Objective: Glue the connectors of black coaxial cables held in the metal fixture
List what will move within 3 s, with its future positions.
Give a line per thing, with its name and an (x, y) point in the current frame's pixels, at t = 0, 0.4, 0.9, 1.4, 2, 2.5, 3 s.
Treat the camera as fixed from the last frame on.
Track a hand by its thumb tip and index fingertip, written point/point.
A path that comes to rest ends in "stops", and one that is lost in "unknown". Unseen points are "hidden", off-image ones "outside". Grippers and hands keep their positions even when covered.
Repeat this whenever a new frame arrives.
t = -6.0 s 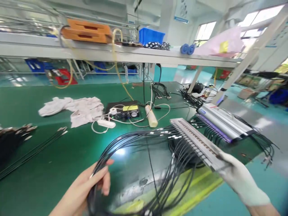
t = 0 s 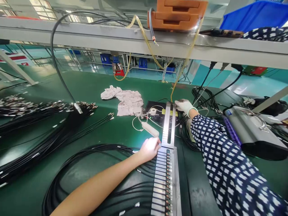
bundle of black coaxial cables: (53, 183) (53, 183) outside outside (24, 213) (26, 206) (40, 174)
left hand: (158, 145)/(159, 145) (147, 154)/(147, 142) (117, 170)/(111, 164) (121, 154)/(109, 160) outside (127, 206)/(114, 213) (127, 176)/(131, 143)
right hand: (174, 99)/(175, 100) (179, 150)/(178, 144) (175, 173)/(174, 165) (174, 174)/(178, 156) (173, 176)/(174, 159) stops

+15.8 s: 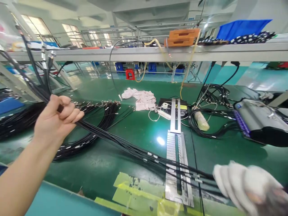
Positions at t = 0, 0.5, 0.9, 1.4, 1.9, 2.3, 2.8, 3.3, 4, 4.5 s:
bundle of black coaxial cables: (135, 151) (94, 162) (115, 151) (115, 148) (117, 143) (121, 141) (125, 139) (129, 136) (123, 142) (121, 144)
left hand: (50, 95)/(65, 104) (131, 98)/(127, 100) (169, 144)/(166, 139) (163, 145)/(162, 146) (161, 142)/(162, 143) (164, 142)/(164, 145) (167, 141)/(165, 143) (165, 141)/(169, 144) (156, 150)/(158, 152) (162, 151)/(160, 154)

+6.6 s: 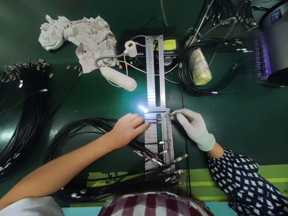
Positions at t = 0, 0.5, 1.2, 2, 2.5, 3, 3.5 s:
bundle of black coaxial cables: (50, 153) (44, 161) (38, 173) (32, 178) (44, 166) (53, 161) (51, 160)
left hand: (143, 125)/(148, 123) (145, 126)/(153, 122) (153, 123)/(158, 121) (126, 134)/(128, 136) (165, 142)/(164, 137) (126, 128)/(127, 127) (135, 127)/(144, 124)
right hand: (177, 114)/(172, 116) (177, 114)/(172, 116) (180, 120)/(174, 121) (179, 133)/(173, 130) (168, 144)/(169, 137) (171, 139)/(172, 137) (174, 131)/(172, 129)

